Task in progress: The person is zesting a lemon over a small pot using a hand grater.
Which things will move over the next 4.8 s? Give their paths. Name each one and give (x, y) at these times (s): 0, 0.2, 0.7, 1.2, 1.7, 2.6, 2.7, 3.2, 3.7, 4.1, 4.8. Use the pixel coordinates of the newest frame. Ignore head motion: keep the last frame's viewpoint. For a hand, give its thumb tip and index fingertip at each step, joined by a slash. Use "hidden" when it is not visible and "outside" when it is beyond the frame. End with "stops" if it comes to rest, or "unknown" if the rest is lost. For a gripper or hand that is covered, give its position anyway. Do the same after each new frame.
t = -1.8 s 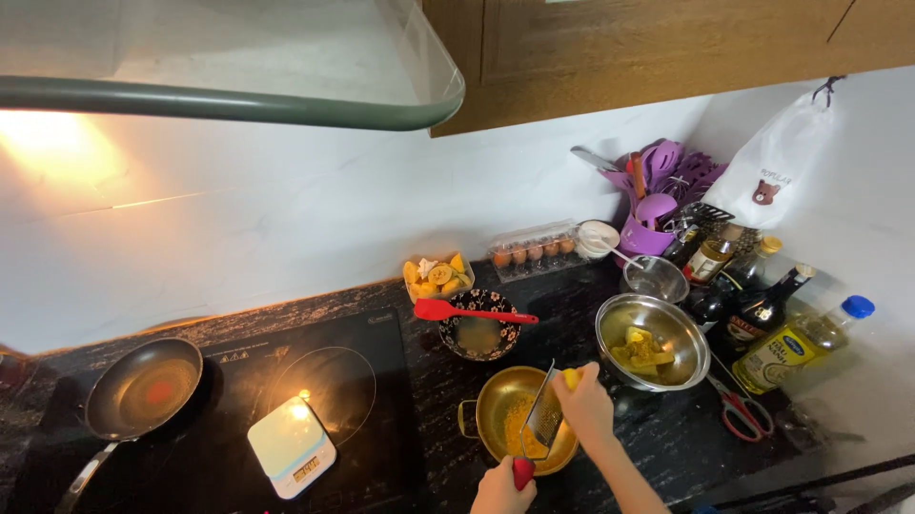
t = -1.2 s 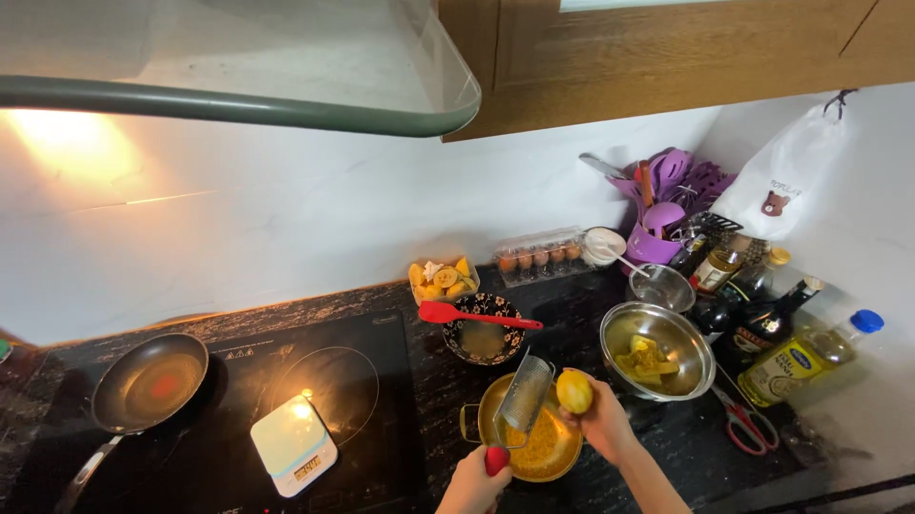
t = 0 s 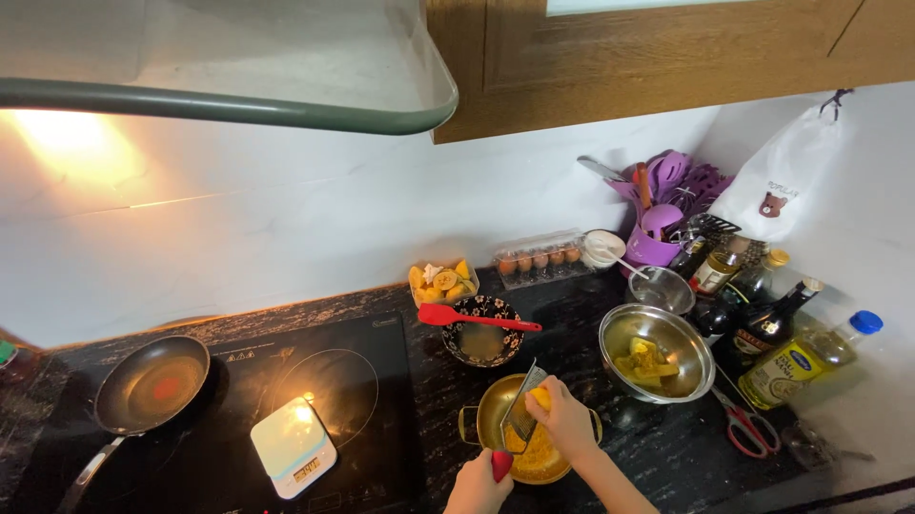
metal hand grater with red handle: (520, 410) (520, 425) (526, 415) (523, 418) (511, 429) (521, 420) (524, 420) (522, 414) (532, 403) (526, 414) (524, 415)
yellow lemon: (539, 403) (578, 393) (562, 405) (551, 406) (574, 400) (536, 409) (561, 398) (575, 391) (550, 408) (554, 404) (578, 395)
left hand: (509, 479)/(497, 463) (501, 493)/(491, 472) (512, 482)/(501, 469) (510, 485)/(504, 473) (495, 492)/(487, 478) (512, 488)/(501, 470) (510, 488)/(500, 471) (508, 483)/(495, 469) (520, 478)/(508, 463) (517, 482)/(510, 473) (510, 478)/(505, 470)
right hand: (530, 396)/(546, 387) (575, 375)/(579, 382) (558, 402)/(555, 392) (546, 422)/(548, 395) (589, 384)/(570, 376) (525, 409)/(539, 389) (541, 403)/(552, 385) (590, 367)/(563, 372) (545, 403)/(551, 384) (543, 408)/(555, 386) (595, 370)/(568, 371)

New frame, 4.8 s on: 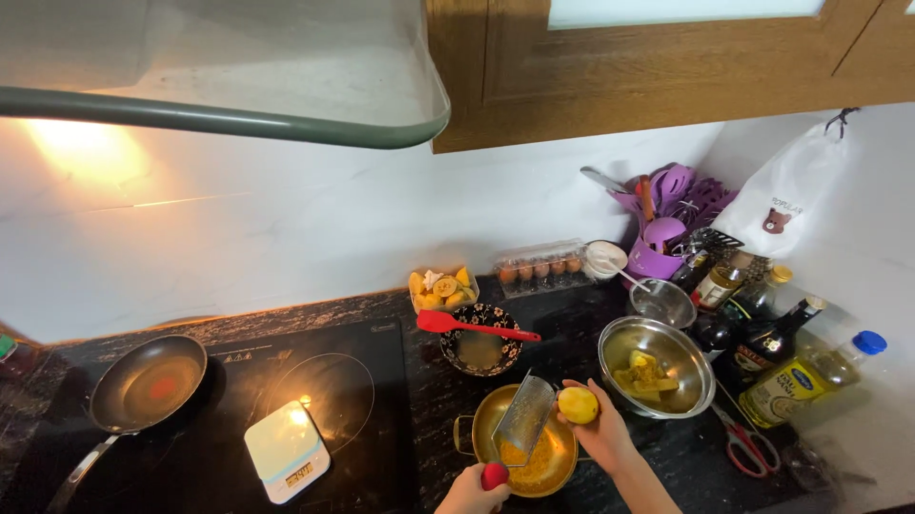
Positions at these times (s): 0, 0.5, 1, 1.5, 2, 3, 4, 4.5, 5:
yellow lemon: (576, 405) (576, 396) (570, 391) (548, 412) (531, 422) (574, 388) (535, 430) (559, 393) (542, 418)
right hand: (594, 380)/(566, 381) (597, 375)/(562, 380) (588, 382)/(570, 373) (545, 428)/(551, 388) (536, 436)/(542, 389) (595, 387)/(573, 368) (527, 455)/(528, 414) (554, 415)/(557, 381) (547, 430)/(550, 394)

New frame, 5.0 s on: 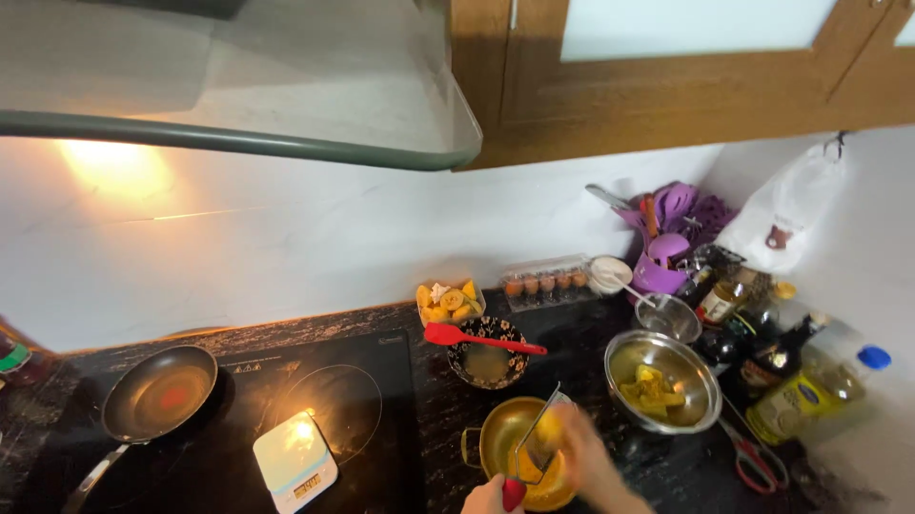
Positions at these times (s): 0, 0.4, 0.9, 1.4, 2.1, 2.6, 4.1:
yellow lemon: (552, 427) (579, 413) (555, 434) (575, 426) (580, 418) (596, 417) (590, 417)
right hand: (556, 439)/(559, 403) (597, 407)/(583, 392) (553, 449)/(559, 406) (565, 441)/(574, 408) (595, 414)/(588, 396) (621, 413)/(587, 412) (614, 407)/(582, 410)

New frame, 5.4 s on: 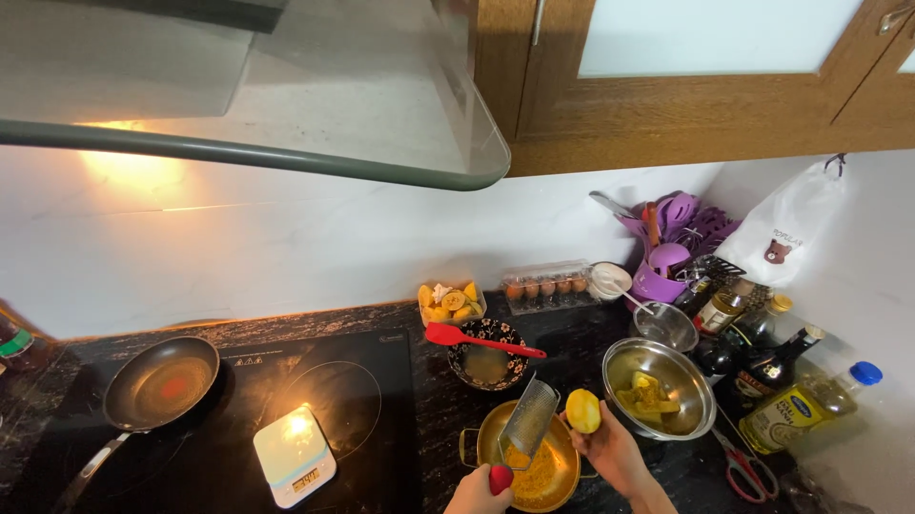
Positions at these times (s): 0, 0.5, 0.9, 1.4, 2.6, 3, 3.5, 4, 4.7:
yellow lemon: (582, 411) (561, 416) (537, 437) (545, 443) (577, 421) (571, 419) (548, 426) (581, 413) (560, 418)
right hand: (603, 403)/(571, 404) (560, 430)/(561, 399) (544, 450)/(533, 427) (544, 458)/(543, 431) (600, 410)/(572, 398) (593, 407)/(573, 397) (538, 442)/(539, 416) (607, 407)/(589, 388) (568, 415)/(565, 402)

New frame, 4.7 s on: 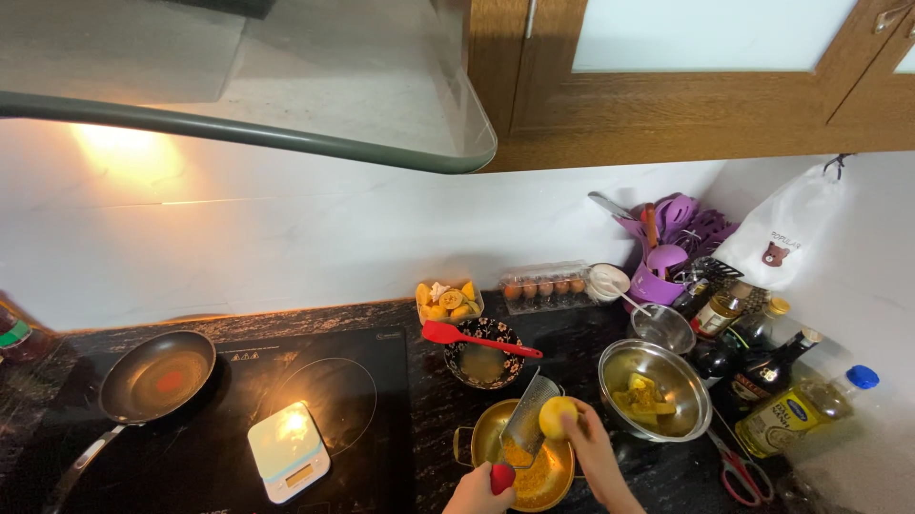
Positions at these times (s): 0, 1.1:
right hand: (566, 414)/(563, 402) (587, 417)/(572, 400)

